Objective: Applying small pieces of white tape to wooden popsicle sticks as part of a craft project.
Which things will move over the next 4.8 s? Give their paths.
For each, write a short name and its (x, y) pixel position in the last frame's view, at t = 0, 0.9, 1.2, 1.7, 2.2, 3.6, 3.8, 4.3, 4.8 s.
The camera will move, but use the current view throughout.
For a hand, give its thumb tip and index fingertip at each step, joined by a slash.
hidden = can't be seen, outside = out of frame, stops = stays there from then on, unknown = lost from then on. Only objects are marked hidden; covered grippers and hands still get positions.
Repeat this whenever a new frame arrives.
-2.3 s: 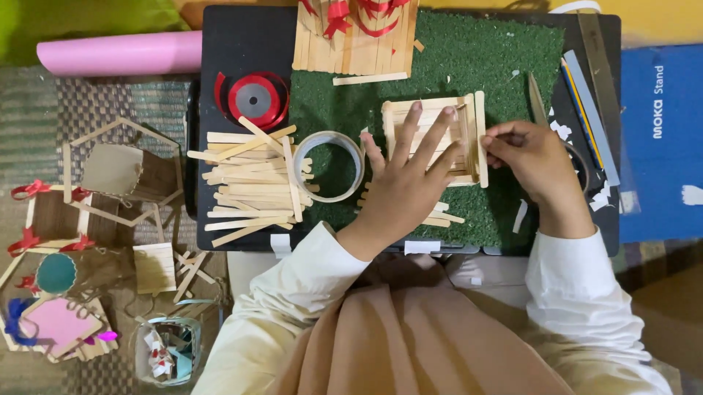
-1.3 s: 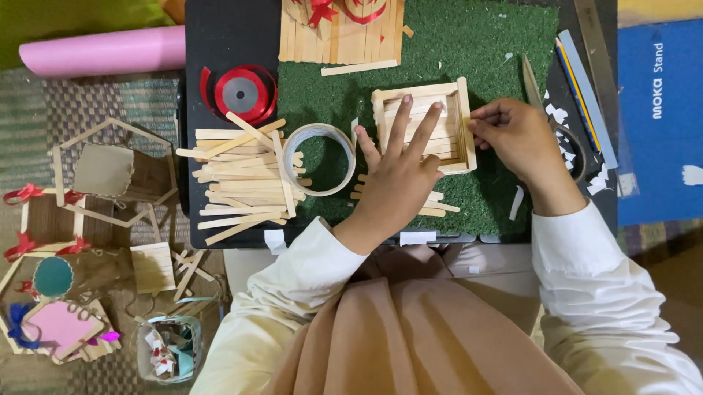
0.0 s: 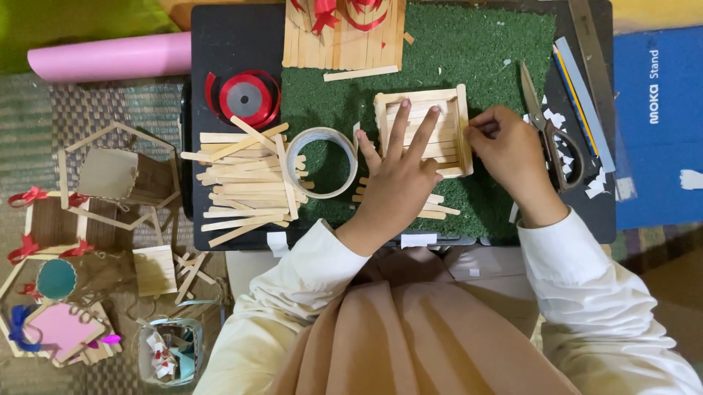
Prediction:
wooden popsicle stick: hidden hidden hidden (414, 195) (437, 176) (378, 188) (377, 189) (387, 199) (397, 206)
small piece of white tape: hidden hidden hidden hidden hidden (459, 152) (433, 168) (435, 167) (441, 172)
left hand: (436, 173)/(429, 167) (439, 178)/(423, 183) (436, 178)/(423, 181) (404, 158)/(387, 109) (355, 144)/(336, 77) (350, 176)/(304, 113) (347, 187)/(293, 131) (369, 209)/(323, 156) (386, 220)/(358, 154)
right hand: (468, 130)/(476, 125) (473, 102)/(463, 88) (453, 157)/(452, 89) (452, 214)/(443, 196) (468, 200)/(465, 185) (465, 155)/(457, 152) (442, 166)/(436, 170) (443, 168)/(443, 170) (445, 167)/(450, 171)

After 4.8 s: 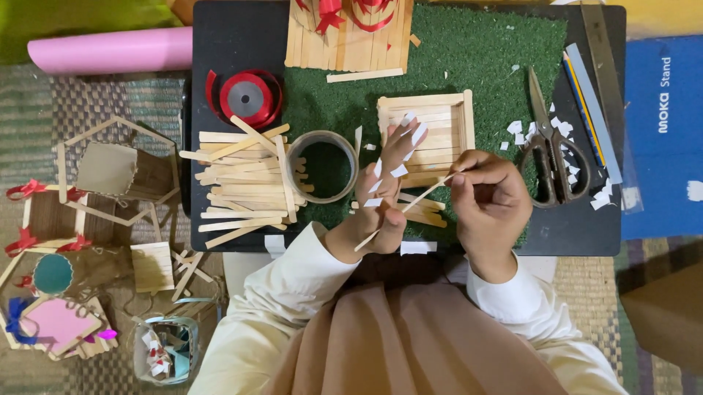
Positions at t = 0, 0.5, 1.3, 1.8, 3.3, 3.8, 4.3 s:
wooden popsicle stick: (403, 212) (403, 225) (394, 217) (379, 206) (377, 182) (353, 164) (364, 177)
left hand: (392, 227)/(365, 159) (422, 224)/(400, 163) (407, 208)/(376, 123) (402, 182)/(384, 103) (410, 165)/(408, 90) (375, 151)/(378, 78) (391, 172)/(394, 93)
right hand: (454, 173)/(459, 177) (448, 188)/(459, 191) (458, 184)/(484, 168) (433, 173)/(420, 176) (544, 117)/(557, 123) (551, 121)/(551, 103) (439, 178)/(432, 166)

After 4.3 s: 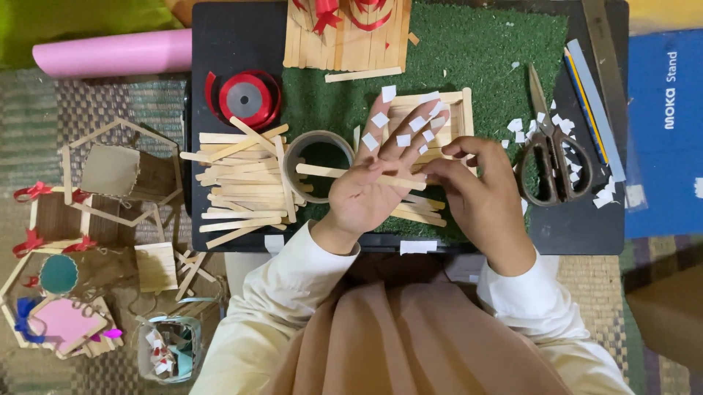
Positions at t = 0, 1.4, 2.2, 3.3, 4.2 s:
wooden popsicle stick: (361, 177) (345, 162) (356, 168) (409, 188) (405, 210)
small piece of white tape: hidden (419, 164) (429, 172) (462, 179) hidden
left hand: (388, 172)/(390, 93) (363, 148)/(348, 73) (383, 169)/(391, 83) (434, 177)/(458, 134) (430, 175)/(420, 106)
right hand: (437, 177)/(430, 166) (428, 169)/(428, 157) (441, 176)/(444, 170) (469, 176)/(479, 172) (433, 191)/(431, 185)

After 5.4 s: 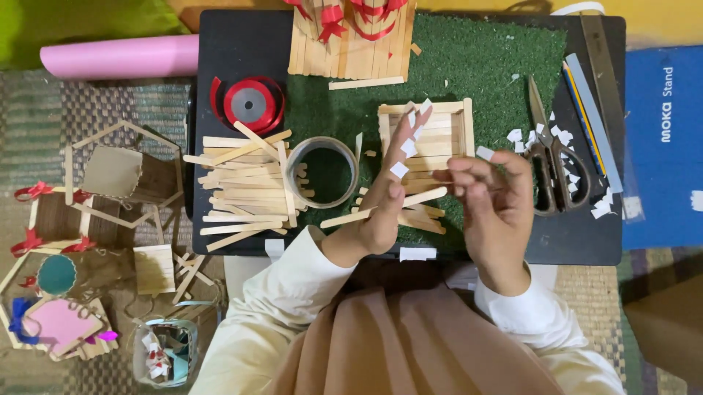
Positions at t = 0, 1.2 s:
wooden popsicle stick: (384, 207) (422, 243)
small piece of white tape: (484, 153) (439, 213)
left hand: (395, 195)/(403, 107) (440, 236)/(444, 189)
right hand: (474, 181)/(492, 153) (455, 205)/(468, 206)

